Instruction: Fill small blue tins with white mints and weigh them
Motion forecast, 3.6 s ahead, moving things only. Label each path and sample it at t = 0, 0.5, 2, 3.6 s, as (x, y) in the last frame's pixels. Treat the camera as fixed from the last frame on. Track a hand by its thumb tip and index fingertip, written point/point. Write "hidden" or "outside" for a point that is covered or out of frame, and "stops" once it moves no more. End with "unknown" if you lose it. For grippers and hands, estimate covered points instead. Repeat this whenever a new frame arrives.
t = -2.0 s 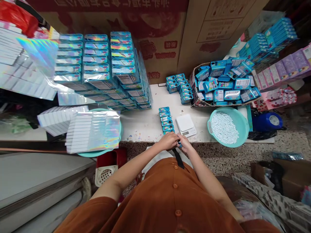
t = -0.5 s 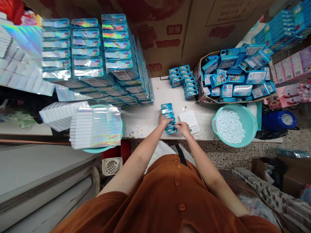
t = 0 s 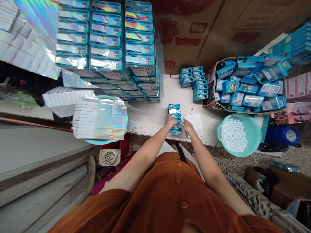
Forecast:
left hand: (180, 121)/(171, 115) (180, 120)/(171, 115) (179, 120)/(172, 115) (181, 141)/(181, 140)
right hand: (178, 127)/(182, 125) (178, 127)/(180, 125) (178, 119)/(180, 122) unknown

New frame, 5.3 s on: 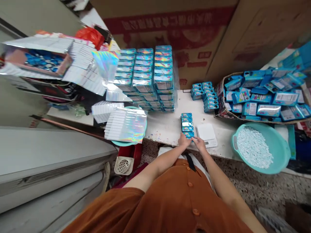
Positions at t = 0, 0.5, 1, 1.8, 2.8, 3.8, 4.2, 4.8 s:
holographic sticker sheet: (125, 125) (127, 126) (127, 125) (103, 117) (134, 136) (121, 146) (120, 150) (127, 149)
left hand: (192, 139)/(185, 133) (126, 129)/(122, 126) (106, 132)/(100, 133) (50, 127)/(60, 119) (119, 138)/(122, 138) (116, 154)/(126, 152) (113, 156)/(125, 155) (111, 160)/(117, 155)
right hand: (192, 138)/(192, 138) (175, 137)/(176, 140) (159, 131)/(160, 132) (120, 114)/(123, 108) (128, 137)/(136, 129) (130, 156)/(126, 147) (131, 159)/(125, 151) (119, 157)/(127, 156)

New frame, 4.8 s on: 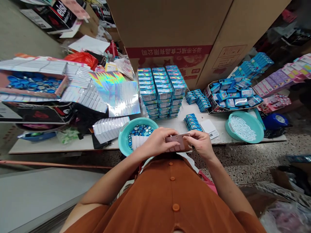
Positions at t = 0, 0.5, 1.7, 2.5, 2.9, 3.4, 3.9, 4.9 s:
holographic sticker sheet: (168, 144) (174, 139) (168, 143) (156, 146) (156, 147) (155, 147) (154, 146) (163, 115)
left hand: (179, 142)/(179, 139) (177, 134)/(172, 141) (178, 138)/(181, 137) (175, 134)/(178, 134) (174, 133)/(179, 133) (174, 133)/(179, 133) (173, 132)/(177, 133) (179, 115)/(180, 116)
right hand: (184, 138)/(185, 139) (185, 132)/(184, 127) (184, 139)/(182, 138) (181, 138)/(174, 131) (181, 140)/(176, 135) (181, 138)/(175, 129) (180, 139)/(175, 132) (215, 128)/(212, 129)

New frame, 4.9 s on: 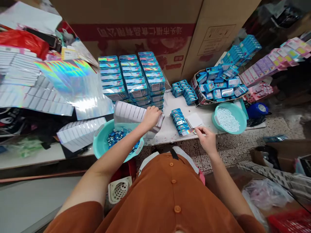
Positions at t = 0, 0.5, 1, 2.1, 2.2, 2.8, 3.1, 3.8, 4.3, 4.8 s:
holographic sticker sheet: (138, 119) (148, 125) stops
holographic sticker strip: (189, 131) (194, 128) (200, 127) (208, 136) (208, 134) (194, 131) (192, 132) (192, 132) (183, 132) (179, 133)
left hand: (160, 115)/(161, 115) (172, 126)/(172, 124) (177, 124)/(180, 120) (172, 127)/(170, 118) (173, 126)/(167, 117) (177, 129)/(173, 129) (177, 126)/(172, 125) (177, 130)/(174, 129) (178, 130)/(179, 132) (177, 132)/(175, 133)
right hand: (197, 130)/(195, 130) (199, 125)/(197, 127) (206, 124)/(204, 127) (215, 135)/(213, 136) (215, 133)/(212, 135) (199, 128)/(198, 130) (198, 129)/(197, 131) (196, 130)/(195, 132) (188, 130)/(187, 132) (184, 132)/(183, 133)

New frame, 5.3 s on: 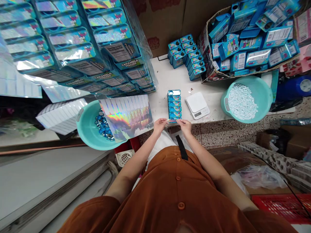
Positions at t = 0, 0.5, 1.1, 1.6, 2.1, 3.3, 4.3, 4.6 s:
holographic sticker sheet: (127, 116) (127, 116) (127, 116) (130, 118) (112, 141) (97, 159) (114, 145) (120, 121)
left hand: (169, 120)/(167, 120) (169, 120)/(167, 120) (170, 120)/(167, 123) (118, 118)/(111, 118) (114, 142)/(119, 136) (78, 157)/(92, 152) (78, 135)/(96, 135) (87, 105)/(96, 106)
right hand: (177, 120)/(178, 120) (177, 120)/(177, 121) (177, 120)/(183, 120) (185, 118)/(187, 116) (118, 148)/(107, 133) (85, 159)/(73, 149) (90, 150)/(87, 148) (110, 136)/(116, 131)

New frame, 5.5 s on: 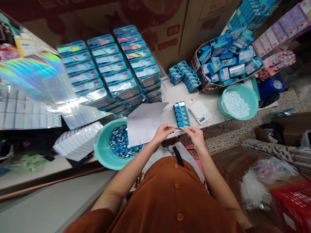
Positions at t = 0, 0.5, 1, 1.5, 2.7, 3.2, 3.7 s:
holographic sticker strip: (179, 129) (183, 124) (182, 123) (182, 123) (182, 125) hidden hidden
left hand: (176, 129)/(175, 129) (180, 124)/(179, 124) (179, 123)/(179, 123) (179, 123)/(179, 123) (179, 123)/(178, 126) (148, 121)/(140, 119) (134, 120)/(127, 117)
right hand: (186, 129)/(184, 129) (187, 122)/(187, 123) (186, 122)/(186, 123) (186, 122)/(186, 123) (186, 122)/(190, 122) (189, 121)/(192, 120) (179, 126)/(181, 123)

